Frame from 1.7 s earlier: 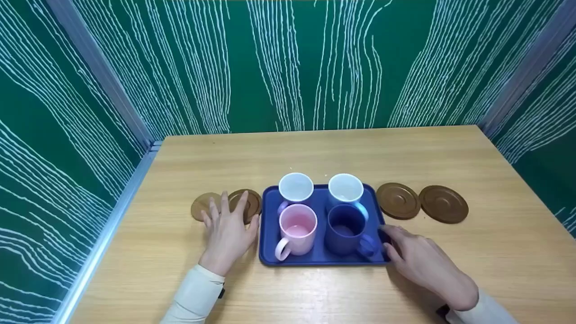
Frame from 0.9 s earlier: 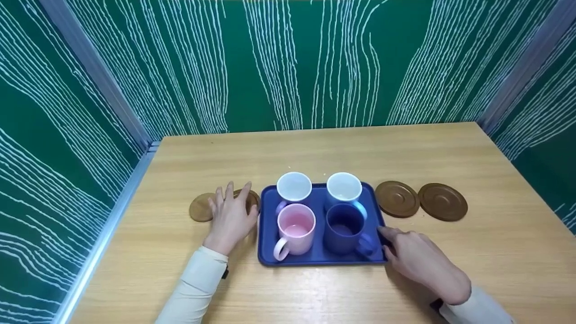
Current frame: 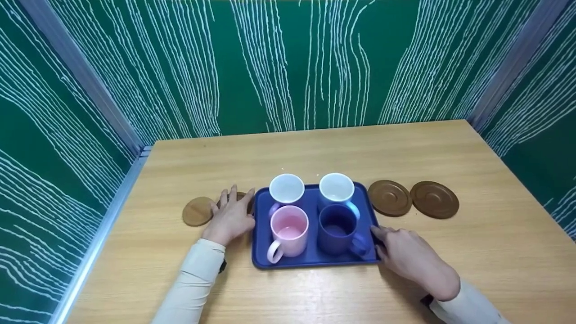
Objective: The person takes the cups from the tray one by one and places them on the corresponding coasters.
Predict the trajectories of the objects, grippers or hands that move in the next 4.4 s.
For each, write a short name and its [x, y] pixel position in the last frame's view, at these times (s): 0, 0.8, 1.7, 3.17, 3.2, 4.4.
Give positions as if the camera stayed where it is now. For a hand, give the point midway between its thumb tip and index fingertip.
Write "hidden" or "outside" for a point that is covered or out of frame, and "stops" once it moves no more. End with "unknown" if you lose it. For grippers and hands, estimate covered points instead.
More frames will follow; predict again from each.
small dark brown coaster: [236, 206] [236, 205] [236, 200] [241, 182] [241, 182] [261, 169]
left hand: [264, 201] [264, 202] [267, 195] [267, 178] [267, 178] [284, 166]

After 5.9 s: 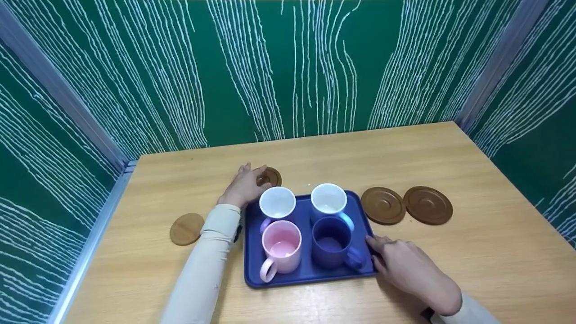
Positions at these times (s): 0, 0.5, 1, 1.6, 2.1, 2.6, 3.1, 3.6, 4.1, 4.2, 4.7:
left hand: [280, 173] [256, 170] [258, 186] [258, 214] [258, 230] [263, 239] [263, 242] stops

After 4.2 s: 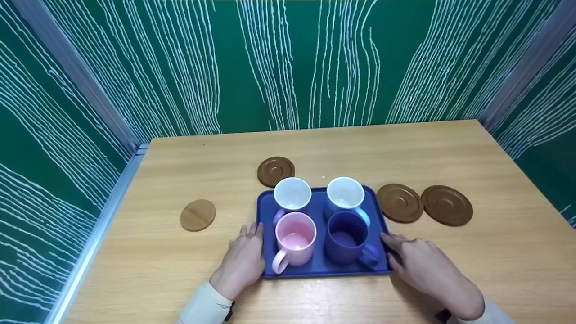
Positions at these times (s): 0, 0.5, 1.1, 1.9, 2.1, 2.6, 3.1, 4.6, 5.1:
medium dark brown coaster: [400, 202] [400, 202] [400, 202] [400, 202] [399, 202] [400, 202] [399, 202] [394, 190] [390, 185]
right hand: [395, 243] [395, 243] [397, 236] [403, 196] [400, 197] [397, 199] [397, 201] [393, 189] [390, 182]

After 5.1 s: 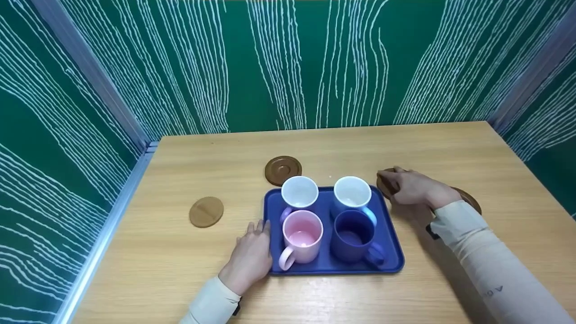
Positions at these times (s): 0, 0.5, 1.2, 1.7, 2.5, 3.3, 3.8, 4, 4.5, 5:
medium dark brown coaster: [397, 185] [393, 180] [386, 171] [377, 169] [360, 165] [350, 166] stops
right hand: [397, 183] [394, 176] [386, 168] [378, 166] [358, 165] [350, 167] [350, 168] [350, 167] [360, 160] [373, 151]

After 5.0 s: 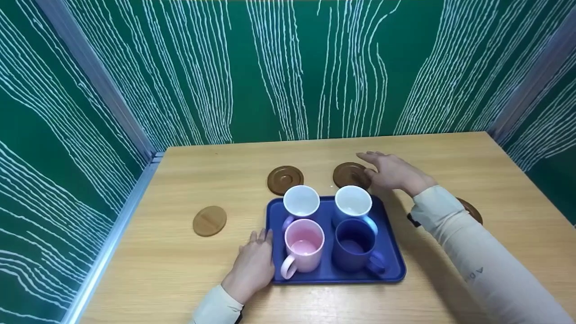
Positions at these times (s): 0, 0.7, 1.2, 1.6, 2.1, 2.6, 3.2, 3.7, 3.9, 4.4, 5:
right hand: [373, 161] [385, 165] [397, 189] [400, 211] [397, 231] [397, 237] stops

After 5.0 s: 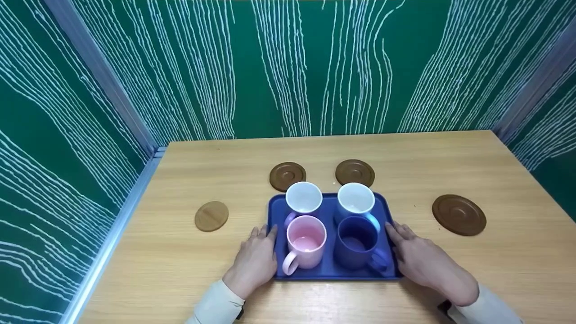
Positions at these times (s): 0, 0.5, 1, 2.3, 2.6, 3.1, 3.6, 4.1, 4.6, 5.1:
light wooden round coaster: [212, 216] [212, 216] [212, 216] [212, 216] [212, 217] [214, 215] [219, 210] [225, 201] [227, 193] [227, 186]
left hand: [286, 236] [273, 220] [252, 203] [234, 205] [235, 208] [238, 217] [241, 216] [248, 208] [249, 195] [251, 183]

